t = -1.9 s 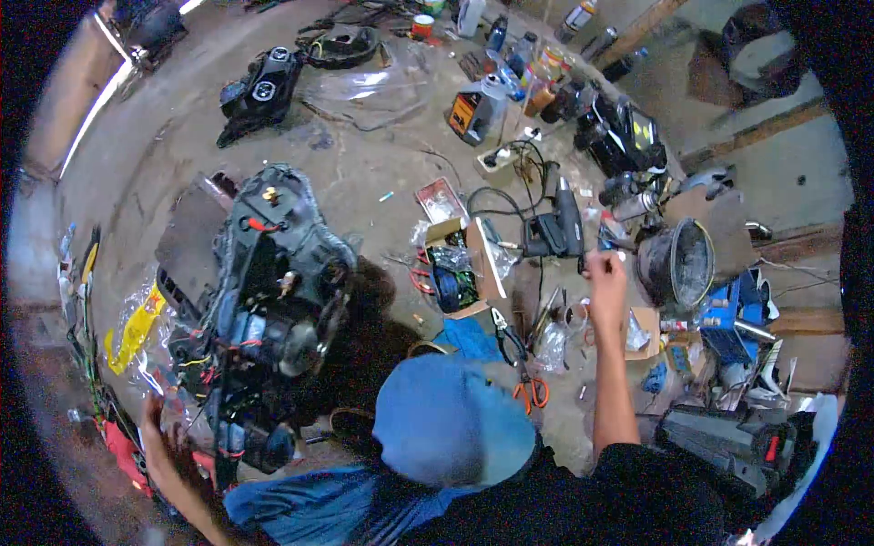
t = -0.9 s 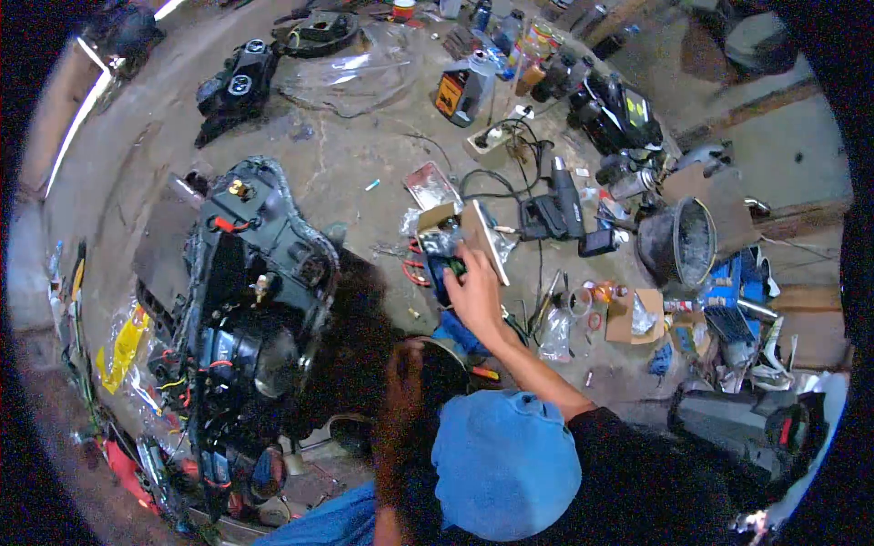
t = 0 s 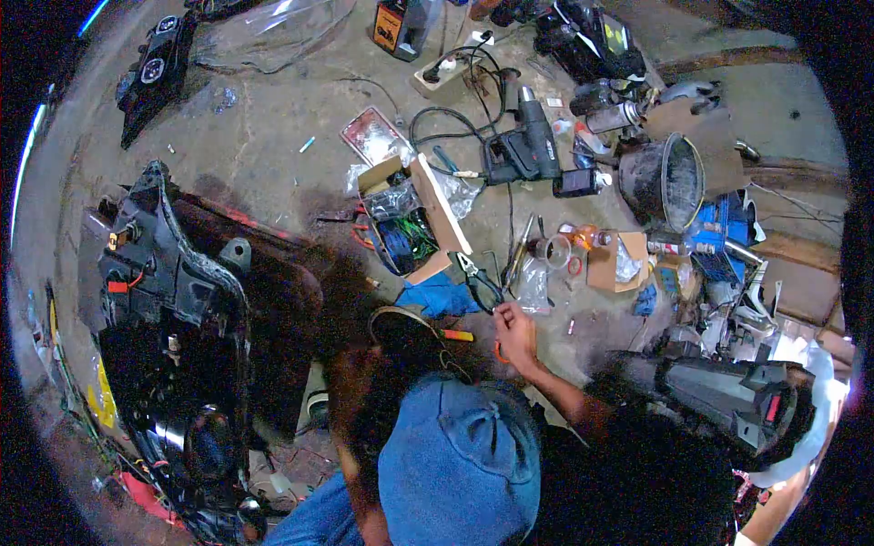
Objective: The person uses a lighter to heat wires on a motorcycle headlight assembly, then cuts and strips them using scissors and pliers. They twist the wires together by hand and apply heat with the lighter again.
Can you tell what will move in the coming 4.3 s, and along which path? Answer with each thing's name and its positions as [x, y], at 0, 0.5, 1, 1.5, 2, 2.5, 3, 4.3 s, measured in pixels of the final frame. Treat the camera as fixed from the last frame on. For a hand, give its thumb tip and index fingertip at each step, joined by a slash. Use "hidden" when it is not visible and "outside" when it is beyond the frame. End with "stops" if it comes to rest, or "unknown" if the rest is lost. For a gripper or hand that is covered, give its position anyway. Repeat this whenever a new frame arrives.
yellow-orange lighter: [457, 334] [457, 336] [459, 303] [457, 303] [457, 303] [457, 303] [457, 303] hidden
orange-handled scissors: [500, 349] [500, 349] [500, 349] [500, 349] [500, 349] [500, 349] [507, 333] [459, 340]
black heat-shrink tubing: hidden hidden hidden hidden hidden [419, 315] [391, 318] [389, 313]
left hand: [380, 353]/[375, 357] [380, 343]/[376, 342] [364, 350]/[360, 347] [366, 351]/[364, 345] [464, 323]/[458, 301] [406, 321]/[400, 313] [378, 337]/[368, 331] [392, 323]/[386, 315]
right hand: [495, 315]/[500, 313] [466, 347]/[462, 327] [461, 309]/[469, 288] [465, 237]/[469, 231] [492, 333]/[496, 325] [483, 324]/[484, 308] [506, 347]/[518, 337] [439, 372]/[450, 338]

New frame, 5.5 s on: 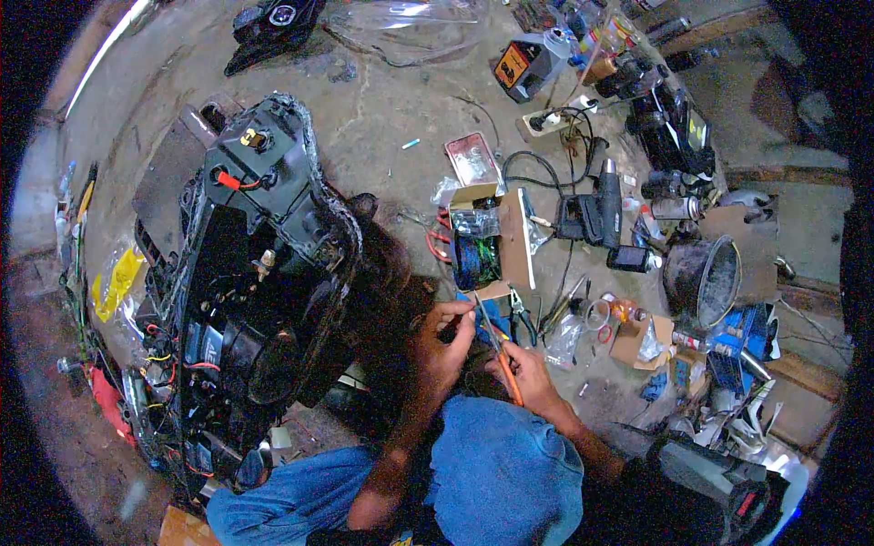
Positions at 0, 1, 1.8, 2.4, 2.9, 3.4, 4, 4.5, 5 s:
left hand: [469, 316]/[467, 308] outside [77, 420]/[62, 390] [122, 367]/[125, 357] [127, 361]/[130, 349] [127, 365]/[132, 354] [132, 366]/[134, 358] [136, 364]/[137, 355] [144, 362]/[142, 355]
right hand: [484, 369]/[499, 364] [583, 269]/[583, 245] [78, 410]/[62, 382] [160, 359]/[153, 338] [159, 360]/[157, 342] [158, 360]/[155, 343] [158, 364]/[157, 343] [159, 358]/[155, 339] [150, 366]/[151, 350]

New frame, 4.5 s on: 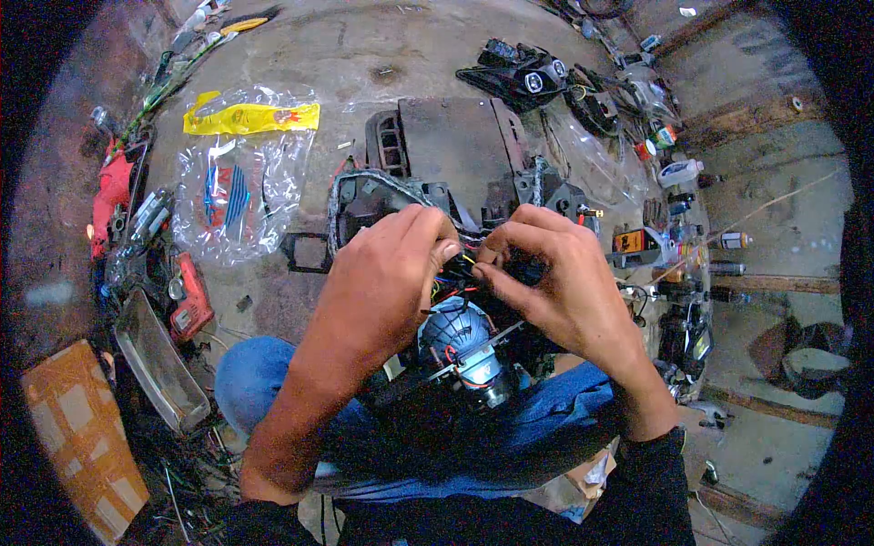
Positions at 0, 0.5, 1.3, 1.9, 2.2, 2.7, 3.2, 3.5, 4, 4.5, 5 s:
left hand: [453, 249]/[441, 241] [453, 254]/[441, 245] [463, 252]/[454, 243] [459, 243]/[449, 239] [452, 236]/[443, 233] stops
right hand: [491, 270]/[502, 256] [487, 269]/[497, 260] [487, 264]/[501, 258] [490, 263]/[495, 247] [486, 258]/[495, 242] [492, 255]/[492, 244] [494, 252]/[490, 231] [490, 255]/[491, 245] [492, 252]/[486, 239] stops

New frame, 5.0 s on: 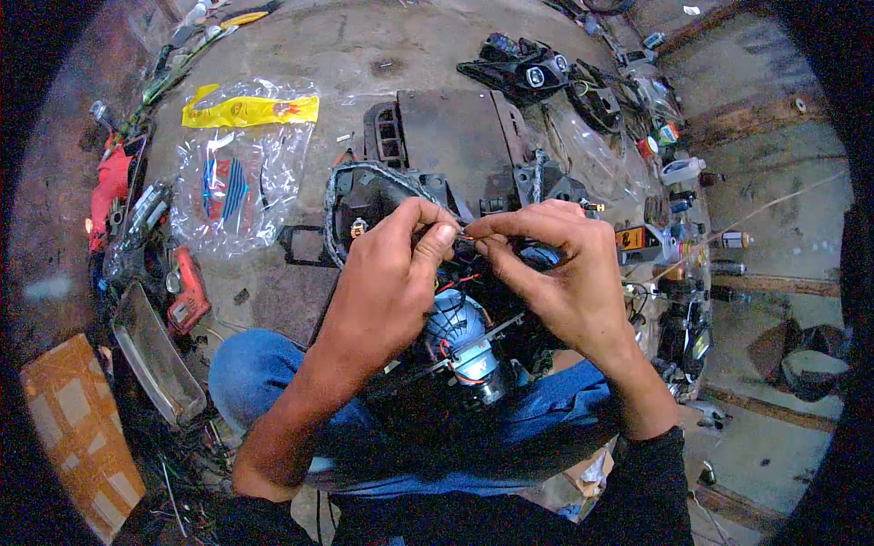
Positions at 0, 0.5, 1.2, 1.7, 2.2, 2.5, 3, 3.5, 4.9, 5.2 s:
thin yellow-tipped headlight wire: [464, 236] [462, 234] [464, 235] [473, 240] [469, 245] [473, 262] [462, 251] [468, 254] stops
thin yellow headlight wire: hidden hidden hidden hidden hidden hidden [418, 283] [426, 284] [459, 259] [458, 258]
left hand: [446, 226]/[439, 230] [444, 224]/[435, 228] [450, 227]/[439, 230] [462, 243]/[449, 236] [451, 246]/[440, 239] [453, 259]/[446, 246] [388, 233]/[381, 224] [414, 284]/[410, 267] [452, 266]/[448, 257] [450, 266]/[445, 253]
right hand: [489, 245]/[482, 230] [489, 244]/[481, 230] [489, 245]/[485, 232] [482, 252]/[489, 233] [490, 260]/[497, 245] [496, 274]/[499, 255] [480, 259]/[490, 246] [488, 258]/[490, 245] [486, 266]/[483, 245] [486, 269]/[473, 237]

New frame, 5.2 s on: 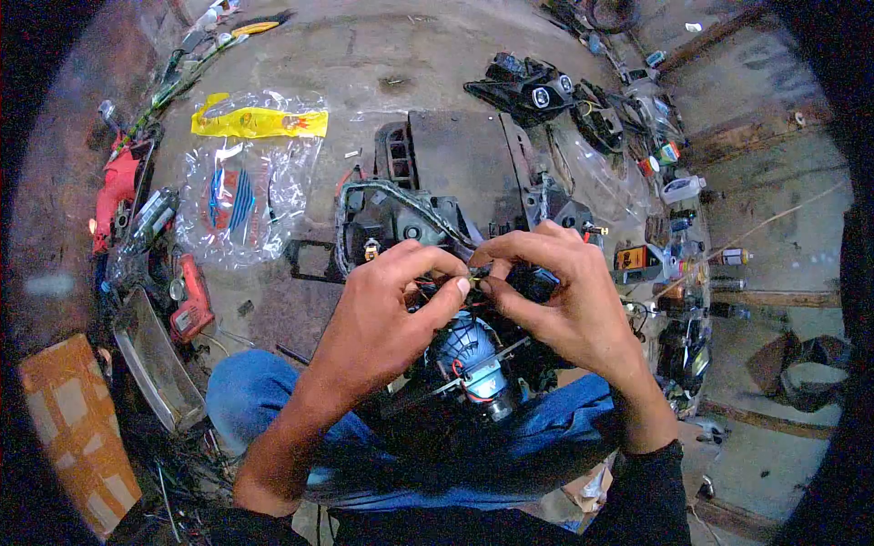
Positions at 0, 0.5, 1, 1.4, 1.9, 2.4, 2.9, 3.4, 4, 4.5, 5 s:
left hand: [462, 289]/[457, 276] [466, 291]/[458, 281] [466, 287]/[456, 285] [453, 279]/[453, 303] [452, 303]/[445, 271] [455, 286]/[459, 260] [458, 289]/[453, 271] [451, 299]/[450, 280] [445, 288]/[450, 264] [448, 296]/[449, 274] [458, 293]/[454, 274]

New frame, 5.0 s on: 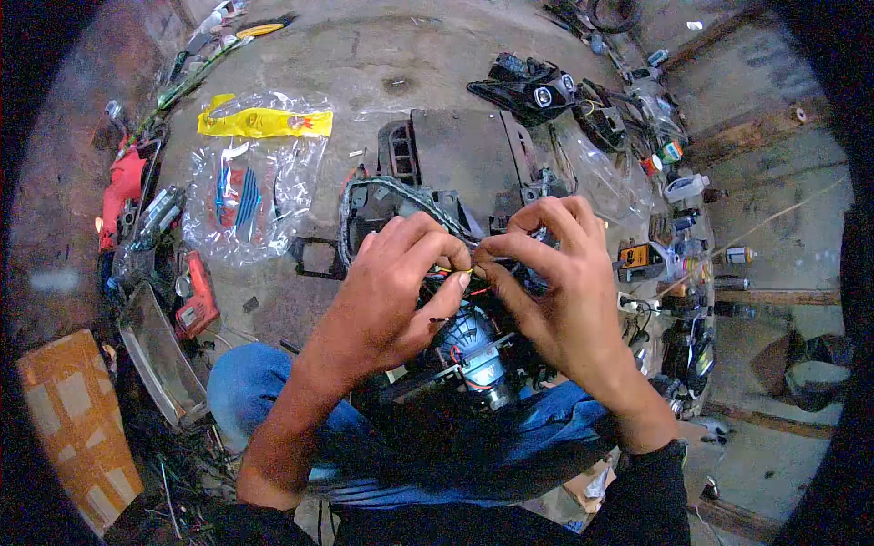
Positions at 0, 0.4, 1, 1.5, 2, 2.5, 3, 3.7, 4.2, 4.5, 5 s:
right hand: [493, 271]/[492, 251] [489, 279]/[494, 254] [489, 282]/[485, 258] [493, 279]/[483, 258] [486, 277]/[484, 260] [486, 274]/[481, 256] [488, 272]/[482, 258] [490, 273]/[488, 261] [489, 276]/[488, 263] [489, 287]/[491, 269] [482, 286]/[486, 276]

